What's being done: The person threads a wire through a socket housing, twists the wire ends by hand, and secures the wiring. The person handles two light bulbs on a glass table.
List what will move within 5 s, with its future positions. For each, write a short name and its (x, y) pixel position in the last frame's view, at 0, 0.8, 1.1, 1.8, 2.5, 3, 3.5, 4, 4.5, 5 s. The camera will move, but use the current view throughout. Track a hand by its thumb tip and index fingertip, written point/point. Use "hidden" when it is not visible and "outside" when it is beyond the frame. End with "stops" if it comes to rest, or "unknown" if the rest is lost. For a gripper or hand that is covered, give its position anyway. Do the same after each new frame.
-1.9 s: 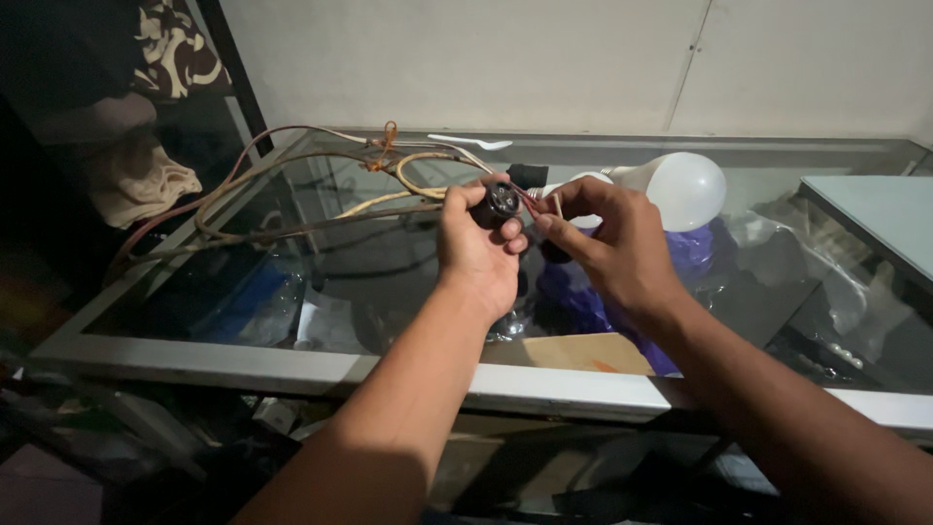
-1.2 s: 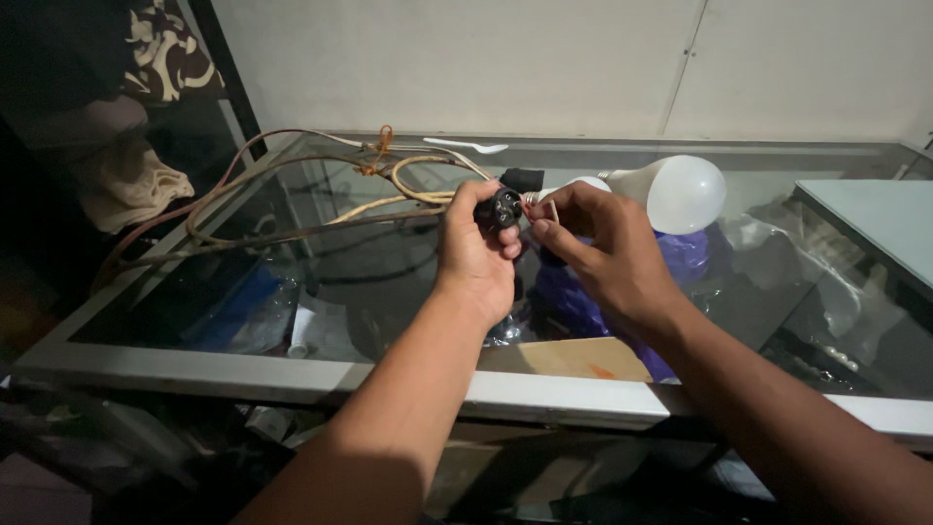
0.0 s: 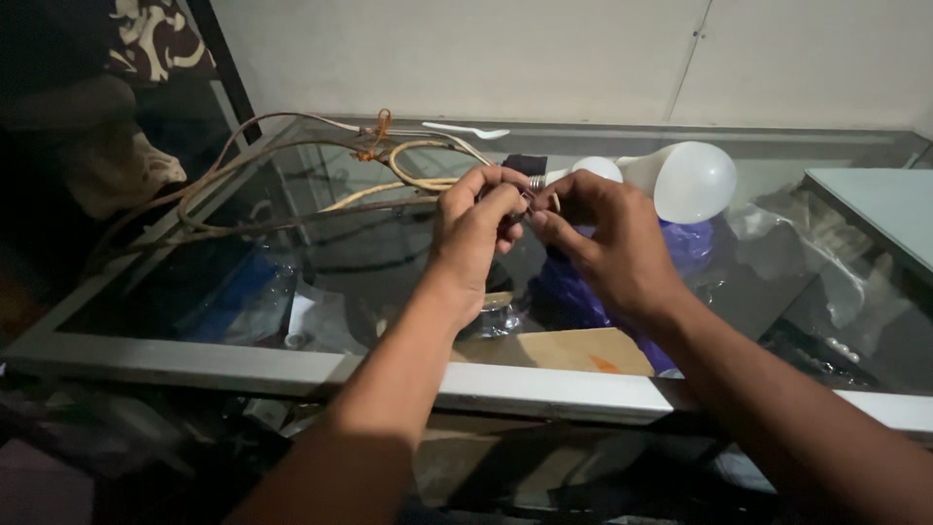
black lamp socket body: (510, 204) (500, 198) (500, 194) (502, 189) (496, 184) (505, 181) (511, 192) (504, 184) stops
black socket cap: (557, 249) (554, 247) (556, 250) (558, 254) (552, 253) (583, 210) (578, 216) (569, 230) (561, 242) (559, 244)
left hand: (516, 197)/(523, 189) (493, 184)/(524, 179) (521, 198)/(531, 183) (515, 202)/(516, 172) (515, 195)/(497, 150) (504, 190)/(501, 160) (504, 186)/(519, 157) (516, 186)/(518, 153) (524, 196)/(522, 157) (533, 195)/(521, 156)
right hand: (538, 221)/(542, 214) (542, 212)/(548, 206) (540, 212)/(541, 205) (535, 219)/(532, 209) (527, 222)/(526, 200) (545, 204)/(542, 193) (536, 210)/(538, 202) (539, 211)/(543, 202) (539, 210)/(543, 201) (541, 213)/(549, 205)

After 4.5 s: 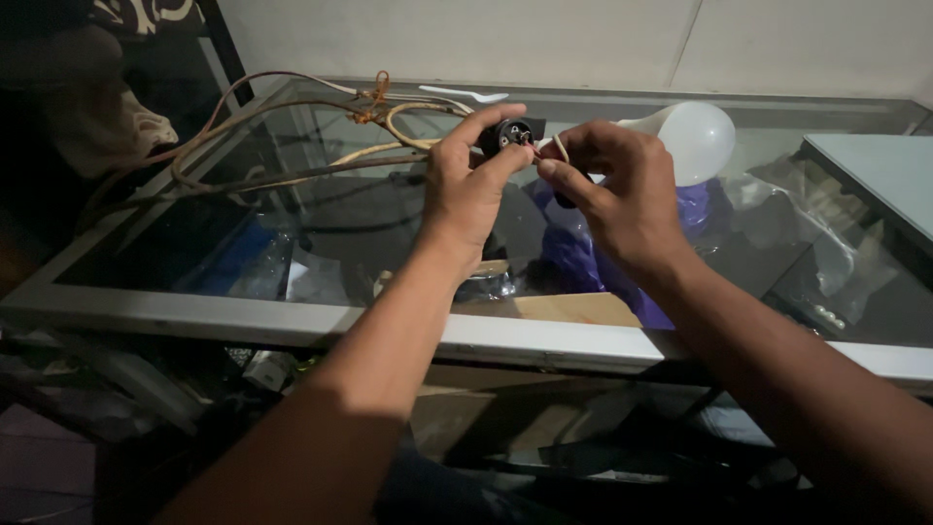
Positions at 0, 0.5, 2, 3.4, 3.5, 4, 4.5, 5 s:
black lamp socket body: (506, 139) (507, 137) (508, 148) (506, 150) (507, 149) stops
left hand: (528, 148)/(527, 107) (537, 147)/(525, 105) (504, 122)/(521, 126) (500, 134)/(525, 125) (497, 129)/(523, 126) (508, 138)/(526, 130) (521, 145)/(525, 126) (512, 130)/(526, 130)

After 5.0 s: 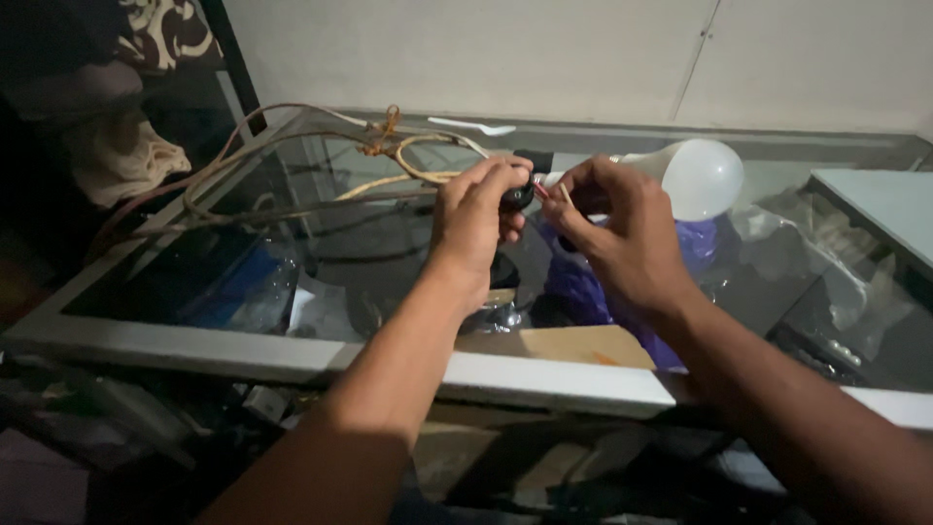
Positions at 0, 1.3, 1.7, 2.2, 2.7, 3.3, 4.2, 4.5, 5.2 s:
left hand: (518, 172)/(531, 171) (538, 184)/(531, 177) (534, 181)/(526, 181) (506, 168)/(519, 182) (487, 163)/(502, 176) (542, 206)/(538, 169) (545, 212)/(550, 186) (544, 210)/(548, 188) (540, 222)/(550, 177)
right hand: (549, 204)/(562, 202) (551, 203)/(561, 198) (553, 205)/(563, 202) (552, 203)/(558, 196) (550, 200)/(558, 196) (566, 204)/(551, 168) (552, 199)/(562, 196) (553, 195)/(571, 197) (565, 192)/(569, 199)

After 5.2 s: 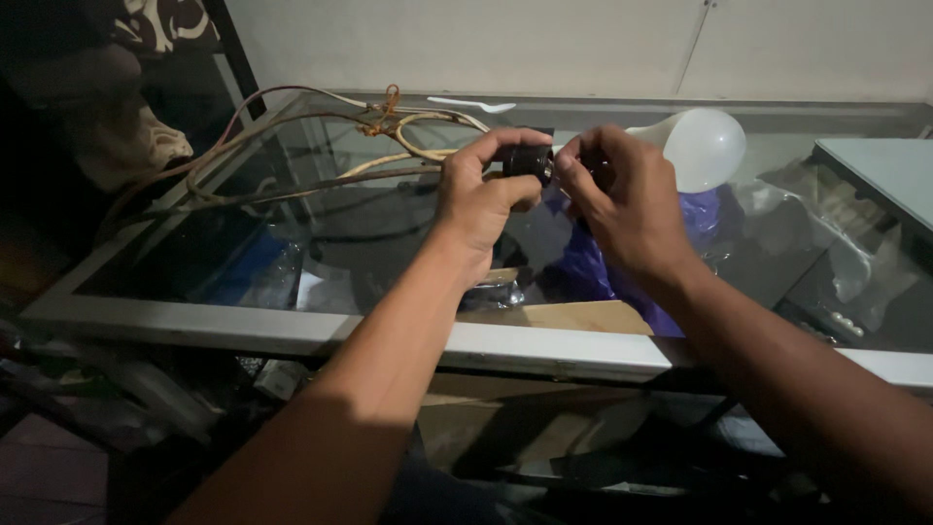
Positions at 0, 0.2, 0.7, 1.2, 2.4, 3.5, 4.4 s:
black lamp socket body: (528, 163) (533, 165) (530, 160) (545, 163) (506, 159) (530, 157) (525, 167)
left hand: (538, 191)/(548, 145) (545, 189)/(551, 143) (526, 128)/(526, 163) (539, 181)/(540, 148) (501, 140)/(508, 135) (535, 181)/(550, 136) (544, 186)/(550, 153)
right hand: (563, 158)/(568, 166) (566, 158)/(571, 164) (562, 157)/(566, 172) (575, 147)/(575, 166) (555, 205)/(567, 199) (564, 185)/(569, 178) (559, 193)/(562, 184)

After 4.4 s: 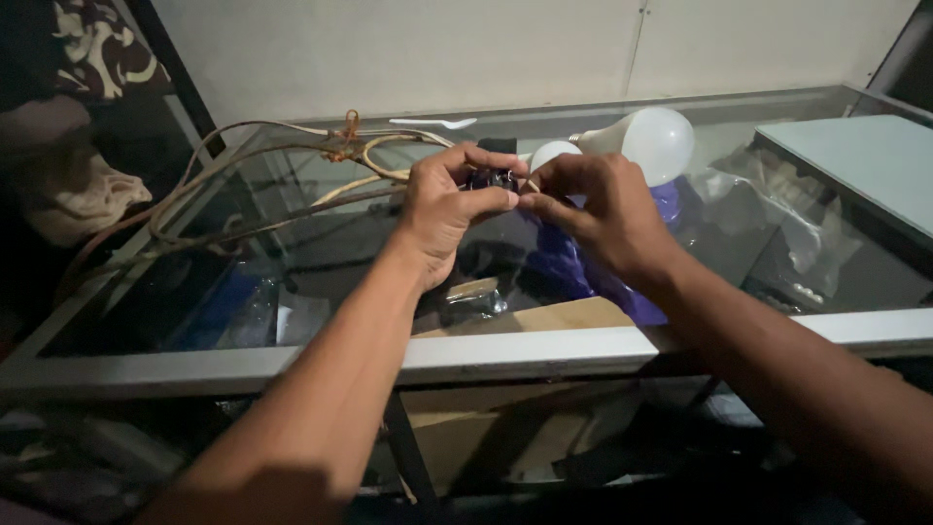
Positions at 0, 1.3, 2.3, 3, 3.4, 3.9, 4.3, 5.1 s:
black lamp socket body: (493, 182) (481, 188) (483, 190) (476, 191) (472, 188) (454, 180) (462, 178) (494, 176)
left hand: (514, 199)/(515, 167) (507, 190)/(495, 174) (505, 195)/(502, 180) (507, 194)/(501, 192) (498, 180)/(494, 184) (461, 149)/(455, 164) (497, 181)/(483, 173) (513, 189)/(496, 161)
right hand: (528, 204)/(530, 195) (523, 199)/(523, 192) (527, 198)/(525, 190) (522, 207)/(525, 196) (520, 209)/(527, 199) (526, 190)/(526, 183) (521, 197)/(523, 189) (533, 186)/(541, 180)

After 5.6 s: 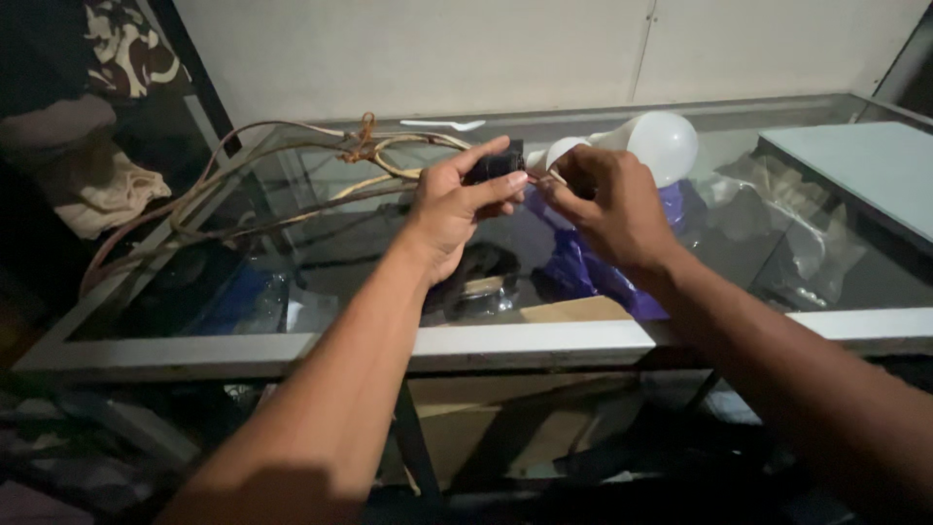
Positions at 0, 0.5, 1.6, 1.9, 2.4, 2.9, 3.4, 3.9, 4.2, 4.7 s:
long red and white electrical cable: (359, 155) (357, 153) (353, 151) (354, 151) (352, 152) (349, 147) (352, 150) (350, 144) stops
left hand: (520, 181)/(511, 142) (524, 194)/(517, 144) (511, 200)/(516, 162) (515, 203)/(509, 168) (520, 211)/(516, 176) (518, 209)/(508, 169) (524, 221)/(515, 176) (520, 218)/(513, 173) (529, 212)/(515, 171) (529, 208)/(537, 174)
right hand: (546, 185)/(553, 179) (534, 198)/(543, 200) (528, 206)/(530, 198) (529, 206)/(525, 200) (529, 206)/(522, 202) (531, 203)/(527, 198) (530, 203)/(526, 197) (532, 197)/(534, 192) (534, 197)/(537, 182) (532, 192)/(530, 183)

